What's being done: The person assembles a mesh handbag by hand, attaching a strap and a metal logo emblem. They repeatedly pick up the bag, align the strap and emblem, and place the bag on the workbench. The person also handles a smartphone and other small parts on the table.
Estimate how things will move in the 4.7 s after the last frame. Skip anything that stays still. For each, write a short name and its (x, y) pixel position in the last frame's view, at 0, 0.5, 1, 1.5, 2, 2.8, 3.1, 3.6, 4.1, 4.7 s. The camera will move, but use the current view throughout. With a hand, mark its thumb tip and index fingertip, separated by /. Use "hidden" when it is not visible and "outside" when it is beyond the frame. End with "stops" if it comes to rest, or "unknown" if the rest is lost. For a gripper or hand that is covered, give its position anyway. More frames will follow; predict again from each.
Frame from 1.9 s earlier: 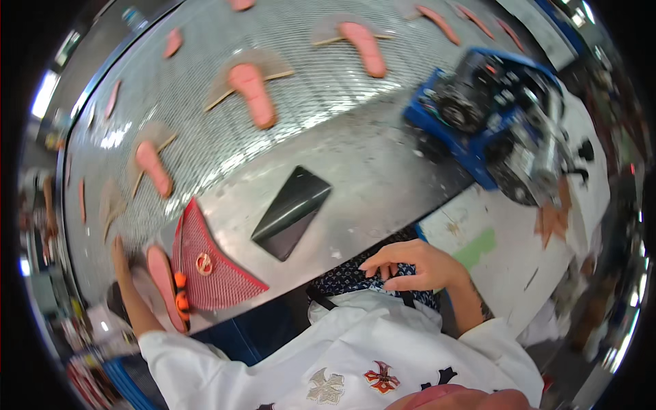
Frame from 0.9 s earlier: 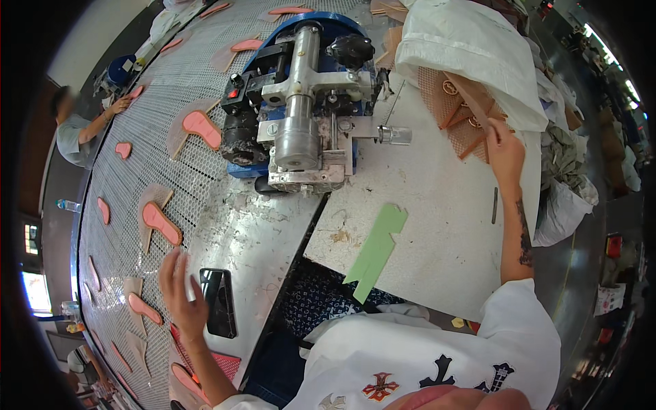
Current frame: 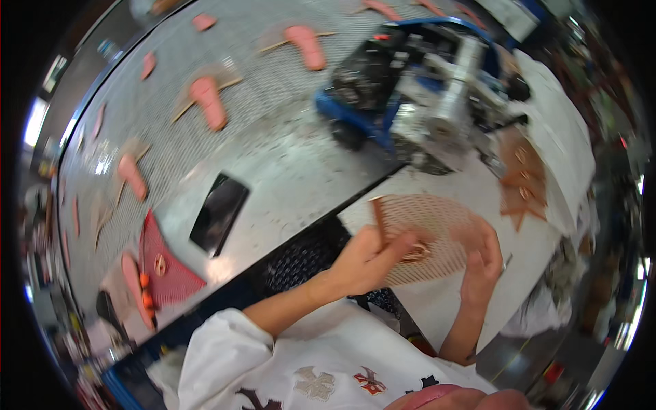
tan mesh shoe upper with gold emblem: (425, 238) (423, 241) (394, 237) (458, 246) (487, 248) (406, 207) (394, 200) (308, 177) (248, 163) (254, 160)
left hand: (412, 235)/(427, 238) (426, 224)/(420, 241) (392, 215)/(407, 220) (440, 230)/(441, 248) (456, 211)/(463, 225) (368, 238)/(385, 253) (396, 236)/(420, 272) (300, 208)/(347, 217) (252, 184)/(289, 178) (255, 182)/(288, 178)
right hand: (472, 250)/(469, 220) (468, 235)/(450, 241) (451, 240)/(443, 205) (504, 271)/(498, 225) (520, 245)/(508, 233) (452, 202)/(435, 179) (477, 192)/(469, 156) (478, 202)/(470, 174) (448, 156)/(463, 148) (462, 154)/(469, 151)

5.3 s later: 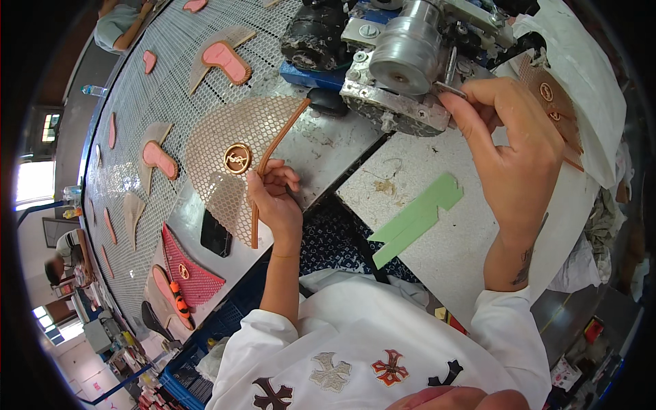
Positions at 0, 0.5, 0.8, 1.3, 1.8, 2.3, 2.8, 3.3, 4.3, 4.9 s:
tan mesh shoe upper with gold emblem: (236, 155) (239, 153) (240, 152) (242, 150) (244, 151) (245, 150) (245, 152) (247, 153) stops
left hand: (245, 174)/(280, 161) (247, 172)/(283, 161) (248, 173)/(284, 161) (251, 170)/(286, 160) (253, 168)/(287, 160) (255, 168)/(287, 160) (254, 169)/(288, 161) (257, 168)/(293, 161) stops
right hand: (452, 100)/(466, 93) (458, 98)/(464, 94) (472, 108)/(470, 97) (463, 108)/(465, 99) (455, 103)/(458, 98) (459, 104)/(457, 93) (472, 107)/(465, 93) (483, 83)/(483, 78) (452, 92)/(452, 83) (464, 84)/(474, 84)

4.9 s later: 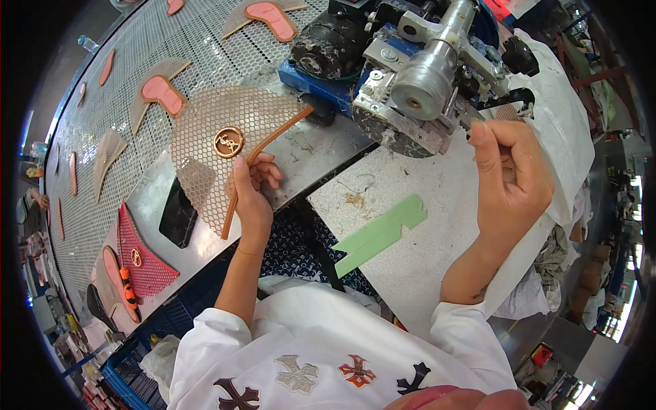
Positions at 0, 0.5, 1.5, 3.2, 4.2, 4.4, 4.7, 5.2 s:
tan mesh shoe upper with gold emblem: (227, 140) (225, 142) (223, 143) (126, 120) (127, 103) stops
pink insole: (73, 174) (73, 174) (73, 174) (73, 174) (82, 149) (93, 144) (114, 136) (138, 127)
left hand: (235, 158)/(272, 159) (236, 160)/(271, 159) (234, 161)/(273, 160) (125, 142)/(118, 129) (96, 156)/(92, 170) (108, 148)/(107, 160) (132, 145)/(113, 138) (257, 183)/(266, 175)
right hand: (468, 128)/(478, 130) (414, 147)/(420, 127) (437, 157)/(449, 150) (224, 241)/(204, 200) (210, 245)/(205, 201) (210, 242)/(204, 200) (203, 241)/(196, 203) (410, 209)/(417, 190)

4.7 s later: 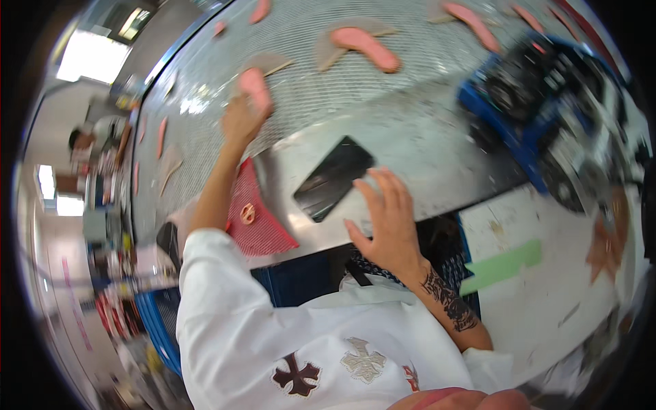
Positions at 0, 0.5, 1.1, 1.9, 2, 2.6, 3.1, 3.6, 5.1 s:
pink insole: (255, 91) (348, 90) stops
left hand: (268, 106)/(244, 93) (428, 187)/(440, 183) (459, 164)/(462, 163) stops
right hand: (349, 224)/(358, 186) (547, 247)/(559, 234) (599, 201)/(606, 196) (595, 208)/(595, 197) (589, 206)/(594, 199) (583, 216)/(589, 207) stops

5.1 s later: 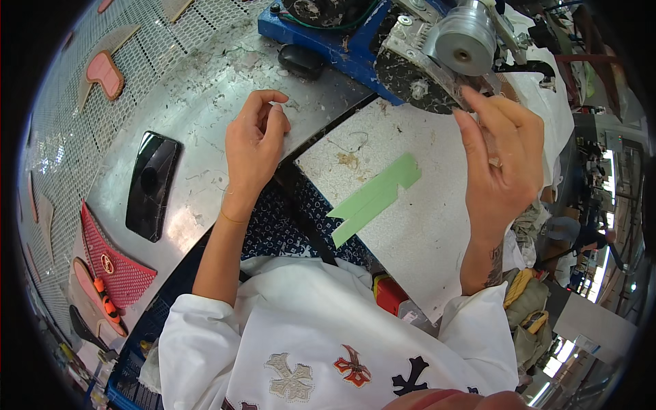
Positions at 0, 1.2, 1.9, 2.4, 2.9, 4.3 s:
left hand: (276, 109)/(284, 101) (277, 109)/(285, 101) (280, 111)/(285, 103) (278, 111)/(286, 102) (280, 112)/(287, 104) (421, 99)/(408, 95)
right hand: (458, 113)/(471, 96) (462, 105)/(472, 102) (496, 99)/(507, 101) (508, 122)/(519, 117) (333, 213)/(325, 208) (307, 191)/(303, 186)

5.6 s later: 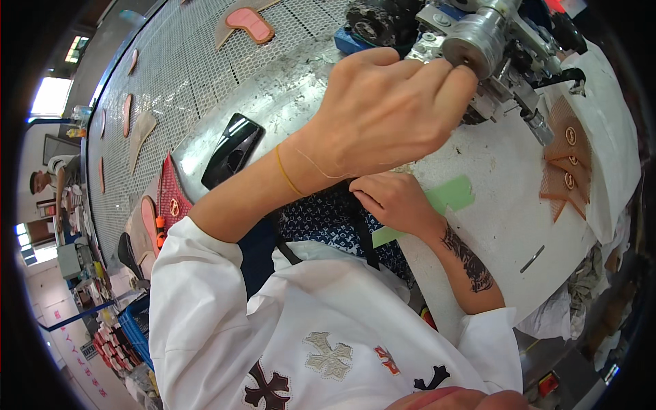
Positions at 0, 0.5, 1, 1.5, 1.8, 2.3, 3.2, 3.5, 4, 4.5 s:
left hand: (440, 91)/(449, 88) (421, 74)/(432, 68) (379, 85)/(394, 78) (449, 111)/(460, 95) (447, 103)/(454, 89) (443, 97)/(448, 90) (421, 162)/(437, 144) (397, 203)/(413, 194) (440, 133)/(451, 113) (438, 125)/(449, 112)

